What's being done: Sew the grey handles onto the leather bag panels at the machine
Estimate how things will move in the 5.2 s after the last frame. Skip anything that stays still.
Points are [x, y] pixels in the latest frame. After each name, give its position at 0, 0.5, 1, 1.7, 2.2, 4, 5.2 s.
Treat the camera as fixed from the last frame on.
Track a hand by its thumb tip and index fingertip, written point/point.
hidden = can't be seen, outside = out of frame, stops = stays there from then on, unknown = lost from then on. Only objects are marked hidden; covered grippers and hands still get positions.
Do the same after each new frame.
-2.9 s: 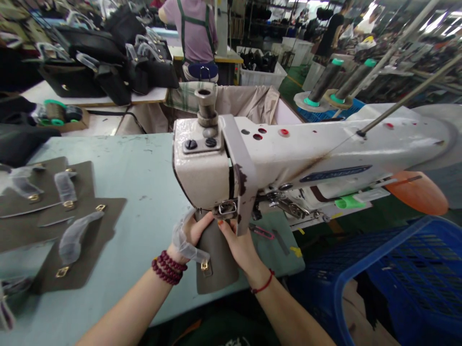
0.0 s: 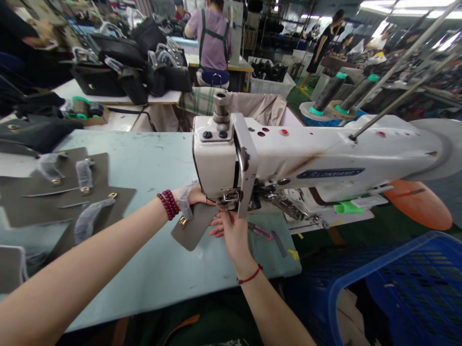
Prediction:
grey leather panel with wrapped handle: hidden hidden [198, 215] [210, 225] [209, 223] [214, 222] [211, 223]
right hand: [222, 208]/[215, 217] [220, 217]/[212, 224] [217, 231]/[211, 233] [221, 218]/[221, 231] [220, 216]/[217, 226] [232, 213]/[236, 226] [225, 223]/[222, 230]

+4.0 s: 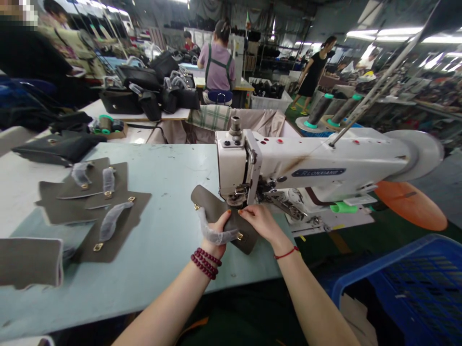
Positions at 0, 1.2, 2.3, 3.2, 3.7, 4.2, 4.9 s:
grey leather panel with wrapped handle: [224, 219] [221, 220] [215, 219] [208, 207] [205, 204] [201, 213] [195, 217]
left hand: [231, 211]/[225, 207] [230, 207]/[228, 191] [226, 227]/[221, 246] [224, 210]/[222, 225] [222, 209]/[223, 220] [200, 233]/[203, 225] [217, 226]/[222, 207]
right hand: [240, 210]/[243, 223] [233, 219]/[231, 227] [232, 226]/[230, 239] [230, 209]/[225, 219] [231, 216]/[226, 225] [235, 212]/[228, 221] [227, 210]/[226, 226]

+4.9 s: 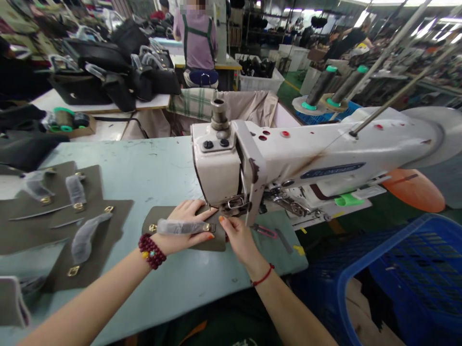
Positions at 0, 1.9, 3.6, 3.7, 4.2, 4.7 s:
grey leather panel with wrapped handle: [185, 229] [196, 210] [190, 261] [189, 258] [188, 248] [201, 269]
left hand: [212, 235]/[216, 211] [204, 222]/[203, 218] [220, 221]/[229, 229] [219, 233]/[228, 242] unknown
right hand: [221, 217]/[222, 233] [228, 220]/[219, 231] [235, 228]/[229, 232] [233, 224]/[225, 225] [214, 216]/[209, 224] [218, 219]/[217, 233]

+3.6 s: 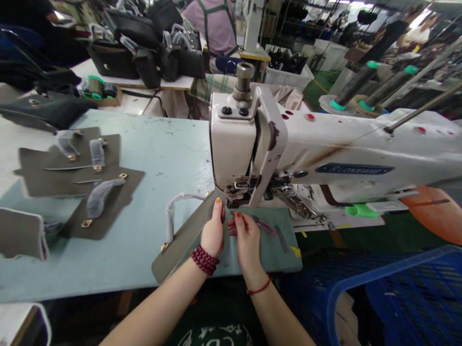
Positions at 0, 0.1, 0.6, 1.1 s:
grey leather panel with wrapped handle: [188, 235] [187, 232] [188, 224] [197, 245]
left hand: [223, 205]/[230, 214] [220, 215]/[226, 226] unknown
right hand: [236, 215]/[229, 217] [234, 211]/[227, 211] [218, 199]/[212, 206] [221, 202]/[218, 216]

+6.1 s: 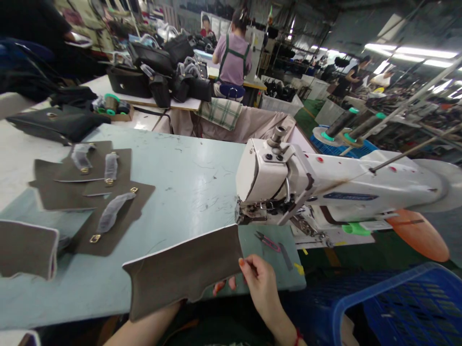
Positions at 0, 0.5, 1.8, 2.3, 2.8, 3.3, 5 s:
grey leather panel with wrapped handle: [184, 271] [197, 269] [214, 199] stops
grey leather panel with wrapped handle: [115, 217] [115, 217] [170, 286] [249, 272] [261, 297] [236, 296] outside
right hand: [241, 258]/[244, 275] [221, 264]/[216, 258] [236, 264]/[234, 262] [302, 287]/[293, 284] [306, 280]/[298, 273] [290, 277]/[280, 274] [273, 315]/[276, 330]

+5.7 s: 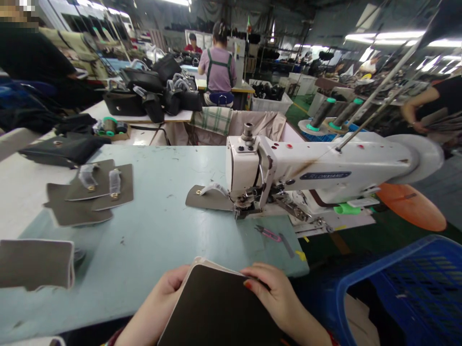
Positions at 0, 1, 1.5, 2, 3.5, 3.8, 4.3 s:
grey leather panel with wrapped handle: [217, 309] [218, 310] [221, 312] [209, 310] [204, 296] [203, 258] [197, 256]
left hand: [207, 279]/[209, 282] [193, 298]/[192, 300] unknown
right hand: [247, 282]/[239, 274] [247, 295]/[237, 288] [235, 293]/[224, 286] [222, 292]/[211, 285] [250, 257]/[249, 268] [235, 264]/[223, 271] [209, 288]/[208, 305]

